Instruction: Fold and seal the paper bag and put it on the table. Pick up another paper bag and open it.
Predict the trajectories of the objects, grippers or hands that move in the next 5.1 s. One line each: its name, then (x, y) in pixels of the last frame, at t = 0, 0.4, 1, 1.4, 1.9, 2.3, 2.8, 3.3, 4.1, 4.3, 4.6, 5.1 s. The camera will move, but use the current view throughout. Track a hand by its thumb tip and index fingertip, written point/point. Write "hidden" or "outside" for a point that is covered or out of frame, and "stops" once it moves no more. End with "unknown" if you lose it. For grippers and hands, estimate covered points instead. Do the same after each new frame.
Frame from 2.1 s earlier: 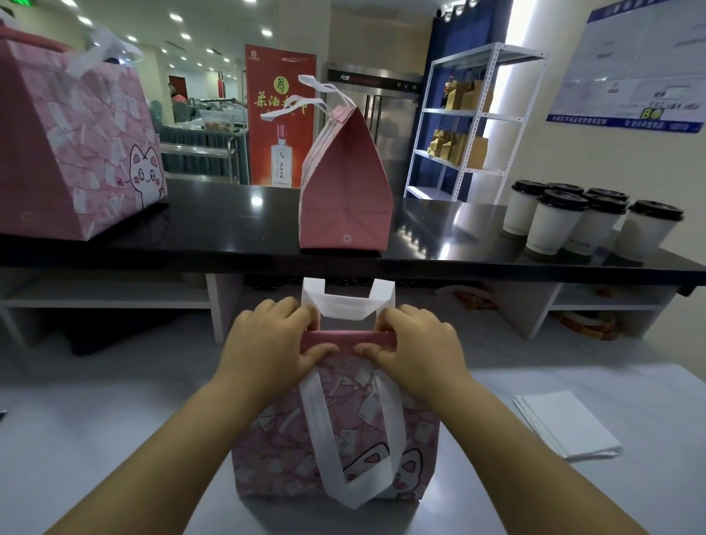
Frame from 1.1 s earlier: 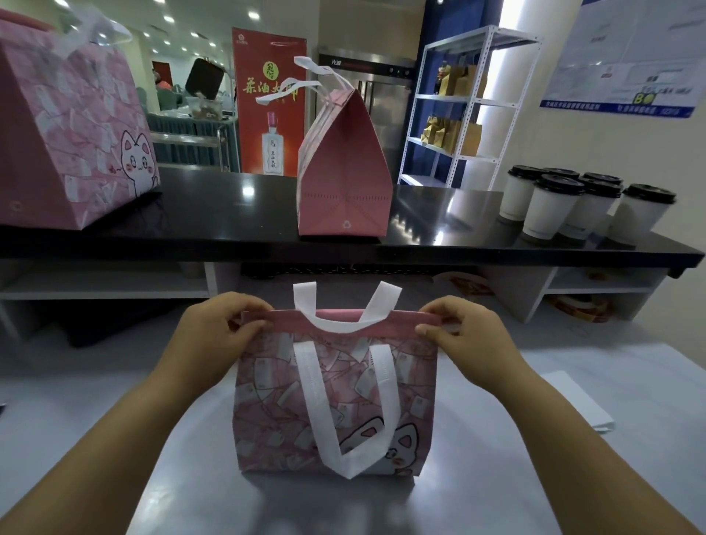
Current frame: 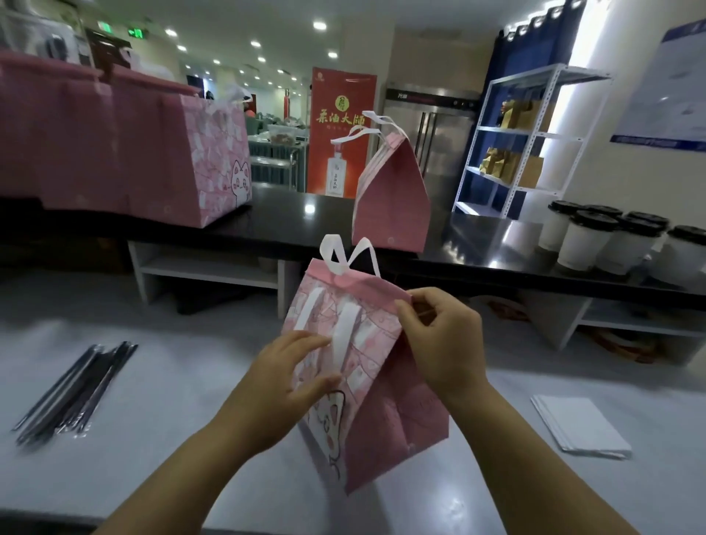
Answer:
pink cat-print bag with white handles: (364, 370) (320, 254) (292, 196) (306, 201) (319, 191) (319, 181) stops
pink cat-print bag with white handles: (185, 152) (185, 152) (185, 152) (185, 152) (185, 152) (185, 152) (185, 152) (203, 175) (177, 251) (209, 312) (291, 384) (354, 391)
left hand: (348, 372)/(335, 333) (318, 306)/(291, 229) (268, 202)/(261, 159) (273, 192)/(275, 185) (280, 194)/(289, 178) (230, 191)/(231, 192) (136, 160)/(132, 161) (142, 127)/(133, 112) (78, 141)/(82, 131) (124, 224)/(127, 213) (244, 339)/(243, 318) (317, 372)/(317, 364)
right hand: (400, 299)/(396, 298) (362, 202)/(361, 196) (303, 133)/(302, 137) (300, 139)/(310, 130) (310, 139)/(321, 120) (254, 143)/(258, 145) (174, 134)/(203, 118) (210, 131)/(208, 132) (210, 176)/(193, 155) (249, 242)/(236, 228) (342, 337)/(332, 328) (386, 417)/(390, 403)

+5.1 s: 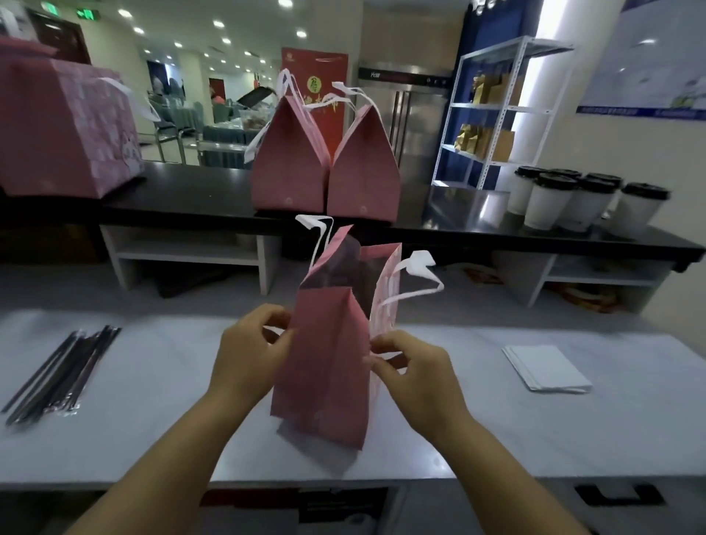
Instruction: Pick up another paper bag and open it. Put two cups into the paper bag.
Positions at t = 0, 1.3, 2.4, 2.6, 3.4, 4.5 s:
pink cat-print bag with white handles: (336, 347) (340, 336) (318, 344) stops
white paper cup with black lid: (548, 202) (548, 202) (548, 202) (548, 202) (544, 205) (567, 200)
left hand: (299, 327)/(298, 319) (291, 297)/(296, 279) (494, 183)/(488, 181) (518, 187)/(514, 184) (513, 187)/(511, 184) (529, 176)/(528, 159)
right hand: (365, 360)/(368, 348) (386, 295)/(384, 296) (531, 217)/(536, 217) (558, 204)/(564, 201) (540, 182)/(540, 164) (583, 173)/(570, 157)

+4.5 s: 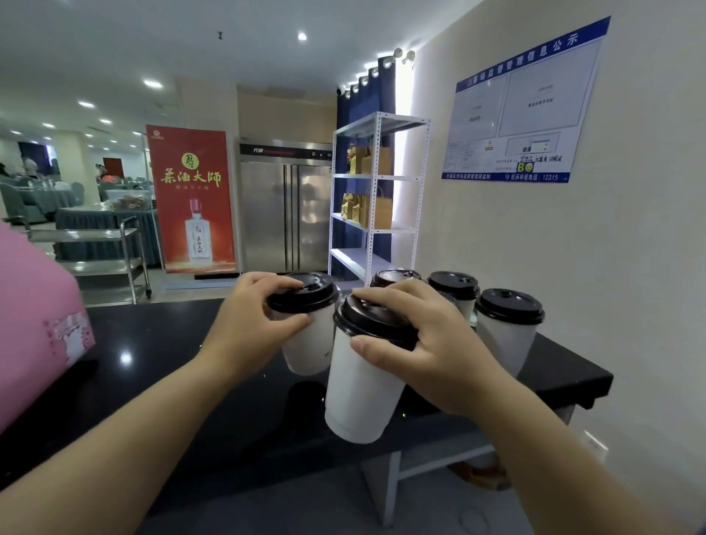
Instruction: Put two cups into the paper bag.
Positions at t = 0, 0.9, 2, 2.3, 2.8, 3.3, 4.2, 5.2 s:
white paper cup with black lid: (367, 373) outside hidden hidden hidden hidden hidden hidden
white paper cup with black lid: (307, 325) outside outside stops
left hand: (309, 313)/(304, 279) outside unknown
right hand: (360, 340)/(349, 288) outside unknown

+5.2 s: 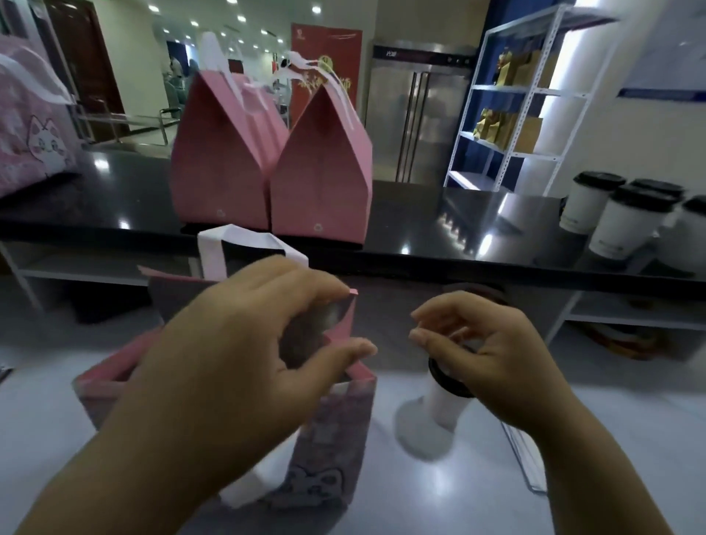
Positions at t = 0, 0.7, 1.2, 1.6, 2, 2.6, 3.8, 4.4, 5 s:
pink cat-print bag with white handles: (292, 425) (292, 425) (292, 425) (292, 425) (292, 425) (256, 434) (242, 451) (244, 455) (251, 417)
white paper cup with black lid: (448, 392) (455, 383) (475, 376) (501, 281) (352, 240) (230, 353) (284, 419) (287, 426) (286, 413)
left hand: (374, 353)/(355, 299) (481, 424)/(463, 409) (524, 416)/(493, 389) (493, 330)/(458, 287) (235, 322)/(234, 285) (161, 425)/(179, 265) (143, 461)/(159, 274) (151, 451)/(155, 274) (117, 433)/(161, 295)
right hand: (406, 341)/(409, 322) (446, 390)/(455, 334) (468, 374)/(472, 327) (535, 272)/(514, 231) (389, 222)/(371, 169) (214, 378)/(185, 298) (278, 429)/(264, 358) (287, 429)/(272, 374) (268, 425)/(258, 369)

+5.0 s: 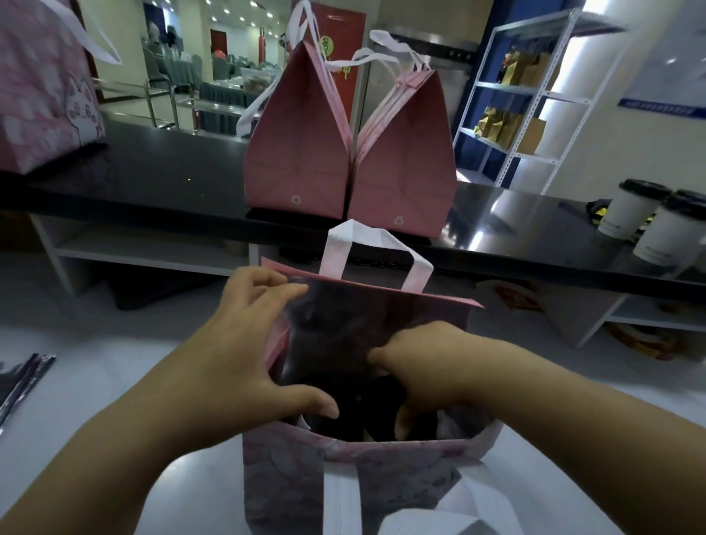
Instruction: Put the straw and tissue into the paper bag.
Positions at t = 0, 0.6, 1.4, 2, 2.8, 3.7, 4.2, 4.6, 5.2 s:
pair of wrapped black straws: hidden hidden hidden outside outside outside outside (672, 483) (583, 385)
left hand: (339, 440)/(333, 290) (266, 344)/(244, 290) outside outside outside outside outside outside (569, 430)/(582, 435)
right hand: (392, 424)/(365, 366) (343, 310)/(354, 291) outside/(5, 451) (7, 482)/(49, 464) (20, 475)/(60, 458) outside outside outside (679, 492)/(684, 491)

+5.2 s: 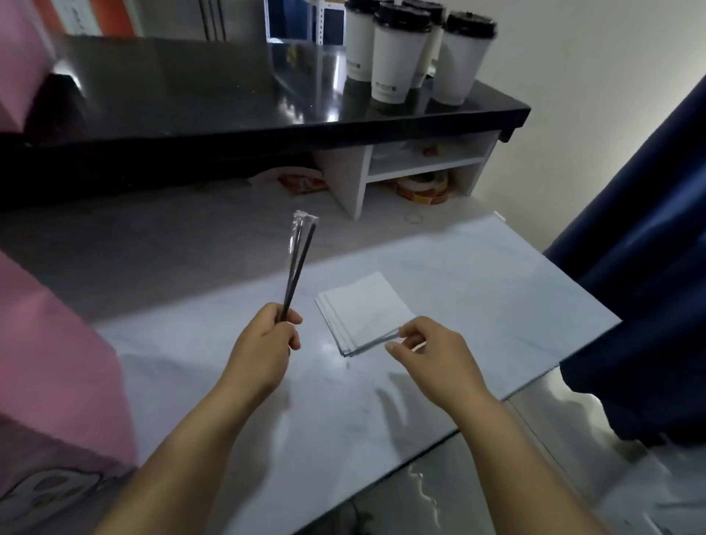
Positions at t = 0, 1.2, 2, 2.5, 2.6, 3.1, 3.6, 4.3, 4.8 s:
pair of wrapped black straws: (296, 270) (305, 269) (301, 258) (233, 114) (181, 66) hidden hidden hidden hidden
white tissue: (366, 310) (358, 287) (365, 278) (311, 222) (290, 204) outside outside hidden hidden
left hand: (285, 326)/(299, 325) (322, 294)/(318, 300) (314, 280)/(318, 296) (234, 171)/(250, 190) (186, 138)/(204, 165) unknown
right hand: (389, 341)/(398, 336) (385, 269)/(388, 265) (384, 256)/(380, 255) (338, 184)/(334, 175) (317, 163)/(311, 151) outside outside outside unknown

